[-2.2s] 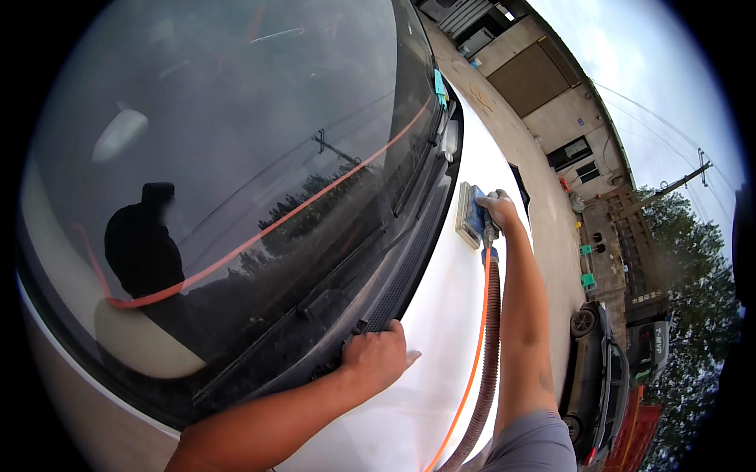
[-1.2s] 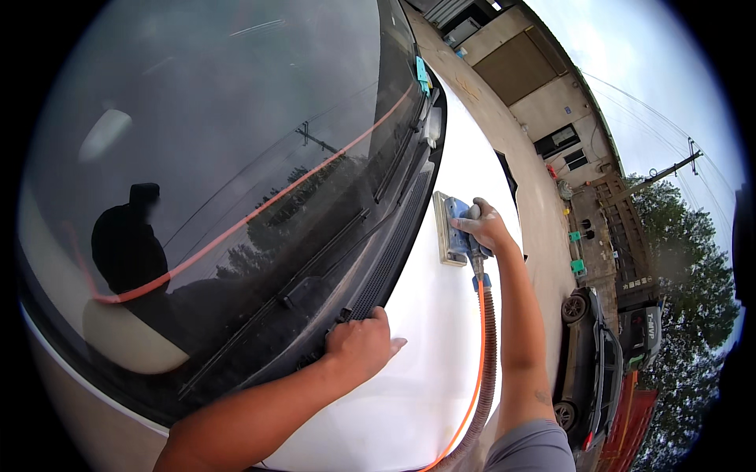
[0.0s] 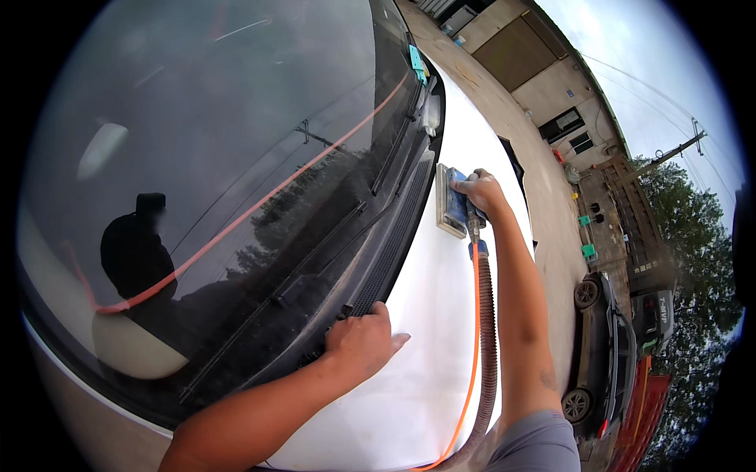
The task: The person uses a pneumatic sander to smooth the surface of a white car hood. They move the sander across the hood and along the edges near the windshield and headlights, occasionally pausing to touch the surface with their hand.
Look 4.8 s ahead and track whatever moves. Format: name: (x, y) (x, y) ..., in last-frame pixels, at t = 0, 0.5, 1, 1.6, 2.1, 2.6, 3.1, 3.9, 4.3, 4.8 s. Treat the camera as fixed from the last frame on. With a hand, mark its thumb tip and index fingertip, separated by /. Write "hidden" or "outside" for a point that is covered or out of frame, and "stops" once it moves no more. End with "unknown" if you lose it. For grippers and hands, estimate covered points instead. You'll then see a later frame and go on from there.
blue pneumatic sander with attached hoses: (455, 201) (451, 176) (443, 213) (446, 215) (463, 193) (450, 205) (445, 201) (449, 194) (440, 202) (449, 194)
left hand: (404, 338)/(371, 326) (371, 344)/(339, 313) (380, 341)/(348, 321) (372, 345)/(340, 315) (384, 341)/(350, 321) (385, 341)/(351, 322) (375, 343)/(343, 321) (384, 341)/(354, 321) (378, 337)/(347, 314) (381, 345)/(351, 323)
right hand: (454, 180)/(475, 175) (447, 158)/(469, 158) (441, 214)/(461, 183) (444, 217)/(463, 185) (460, 191)/(477, 165) (450, 190)/(472, 180) (450, 183)/(459, 191) (455, 171)/(460, 182) (448, 181)/(455, 194) (457, 172)/(460, 183)

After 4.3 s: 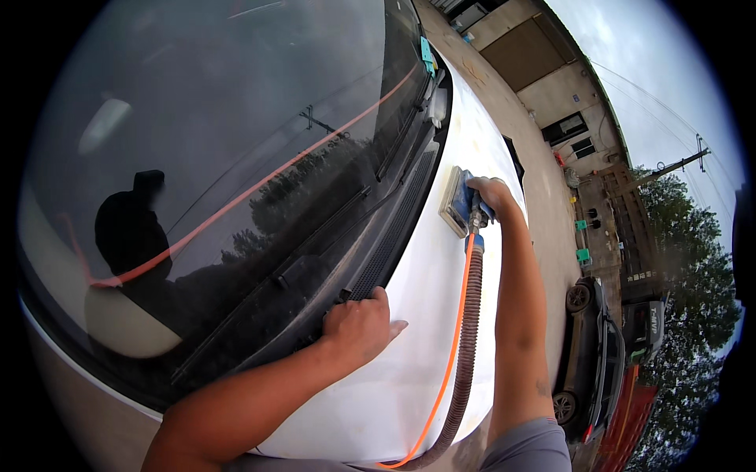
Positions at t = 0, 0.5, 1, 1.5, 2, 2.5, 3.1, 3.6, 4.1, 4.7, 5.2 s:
blue pneumatic sander with attached hoses: (459, 201) (466, 194) (459, 204) (466, 204) (460, 194) (480, 216) (476, 219) (481, 225) (481, 215) (473, 193) (471, 179)
left hand: (401, 326)/(370, 303) (403, 334)/(372, 311) (400, 328)/(367, 308) (405, 329)/(375, 304) (397, 326)/(365, 309) (410, 334)/(378, 316) (403, 336)/(373, 307) (399, 339)/(370, 308) (408, 333)/(378, 317) (398, 323)/(368, 306) (394, 329)/(365, 308)
right hand: (469, 181)/(474, 194) (475, 174)/(478, 184) (469, 189)/(478, 189) (473, 190)/(479, 191) (466, 177)/(472, 178) (487, 201)/(493, 201) (483, 207)/(488, 208) (487, 210)/(492, 211) (484, 201)/(497, 195) (478, 172)/(490, 176) (473, 158)/(484, 164)

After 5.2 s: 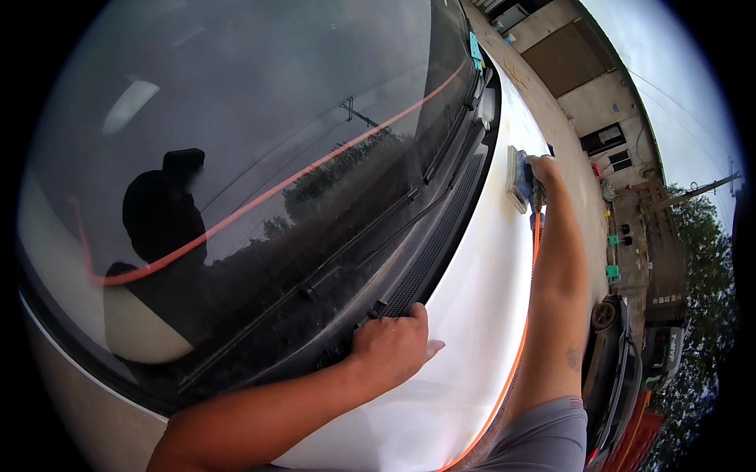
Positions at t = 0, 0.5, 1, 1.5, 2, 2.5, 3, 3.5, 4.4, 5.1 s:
blue pneumatic sander with attached hoses: (521, 179) (500, 198) (516, 172) (500, 190) (513, 181) (504, 175) (498, 185) (509, 178) (516, 196) (512, 203)
left hand: (439, 346)/(408, 319) (425, 339)/(394, 314) (425, 340)/(397, 321) (423, 338)/(394, 320) (431, 339)/(401, 321) (428, 336)/(397, 318) (425, 343)/(395, 322) (422, 341)/(394, 321) (422, 344)/(394, 322) (428, 342)/(398, 323)
right hand: (526, 157)/(535, 164) (510, 174)/(525, 173) (522, 151)/(536, 150) (507, 174)/(520, 164) (519, 164)/(533, 157) (511, 156)/(524, 149) (507, 165)/(519, 159) (516, 157)/(529, 154) (523, 178)/(537, 173) (522, 187)/(532, 179)

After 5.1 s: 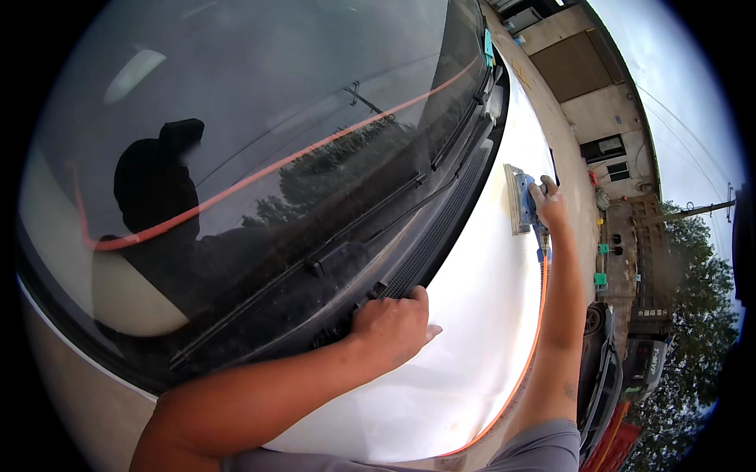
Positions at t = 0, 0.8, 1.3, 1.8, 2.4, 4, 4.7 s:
blue pneumatic sander with attached hoses: (521, 199) (523, 199) (517, 232) (532, 204) (523, 210) (518, 174) (511, 188)
left hand: (436, 330)/(407, 309) (442, 331)/(412, 299) (436, 334)/(407, 302) (443, 343)/(414, 306) (451, 330)/(420, 298) (444, 334)/(414, 302) (443, 330)/(411, 303)
right hand: (532, 185)/(542, 178) (535, 182)/(545, 176) (529, 219)/(539, 211) (541, 187)/(551, 183) (535, 193)/(544, 186) (531, 153)/(539, 156) (526, 167)/(537, 167)

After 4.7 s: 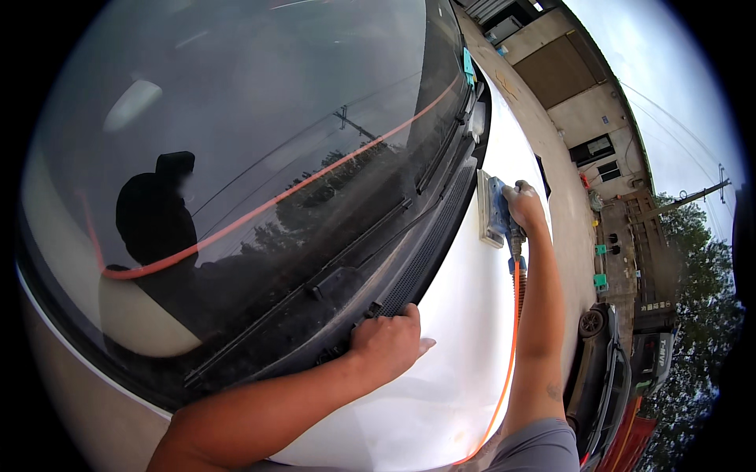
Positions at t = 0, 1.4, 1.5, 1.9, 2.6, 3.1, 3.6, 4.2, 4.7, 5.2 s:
blue pneumatic sander with attached hoses: (495, 208) (551, 202) (551, 210) (550, 216) (560, 211) (556, 207) (561, 190) (551, 201) (555, 190) (541, 190)
left hand: (431, 344)/(402, 322) (498, 348)/(460, 331) (502, 349)/(464, 331) (504, 340)/(468, 320) (521, 341)/(489, 324) (517, 348)/(485, 332) (522, 334)/(492, 318) (516, 334)/(483, 317) (517, 345)/(482, 329) (499, 336)/(464, 322)
right hand: (507, 186)/(519, 184) (559, 185)/(565, 182) (561, 191)/(567, 187) (557, 198)/(560, 193) (566, 194)/(565, 185) (566, 190)/(567, 185) (570, 172)/(571, 167) (563, 186)/(564, 179) (565, 174)/(567, 169) (552, 173)/(556, 169)

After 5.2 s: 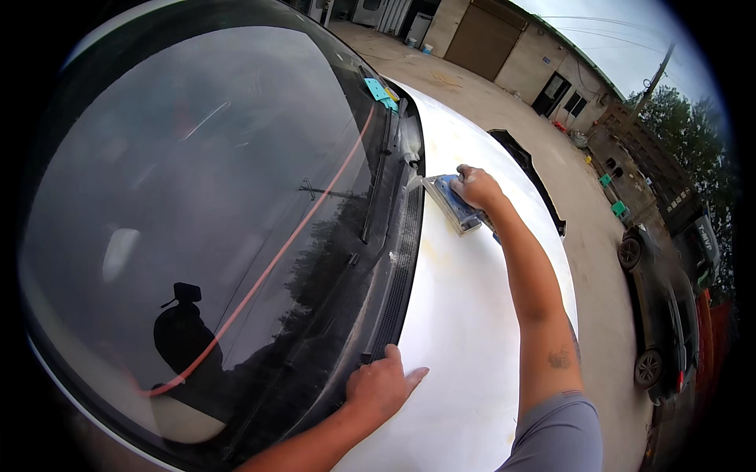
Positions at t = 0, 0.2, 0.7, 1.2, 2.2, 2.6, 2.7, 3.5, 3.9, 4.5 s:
blue pneumatic sander with attached hoses: (454, 203) (459, 192) (429, 210) (430, 213) (426, 225) (444, 195) (439, 201) (433, 200) (422, 211) (427, 238)
left hand: (426, 371)/(389, 368) (426, 377)/(389, 373) (413, 373)/(379, 368) (398, 385)/(365, 378) (400, 374)/(369, 368) (402, 376)/(371, 361) (398, 380)/(368, 368) (398, 382)/(370, 371) (393, 371)/(365, 367) (395, 379)/(367, 373)
right hand: (453, 182)/(461, 173) (456, 170)/(464, 161) (426, 188)/(434, 177) (426, 190)/(436, 177) (425, 201)/(436, 187) (443, 174)/(453, 170) (437, 179)/(449, 172) (431, 178)/(444, 170) (417, 188)/(432, 176) (427, 217)/(437, 203)

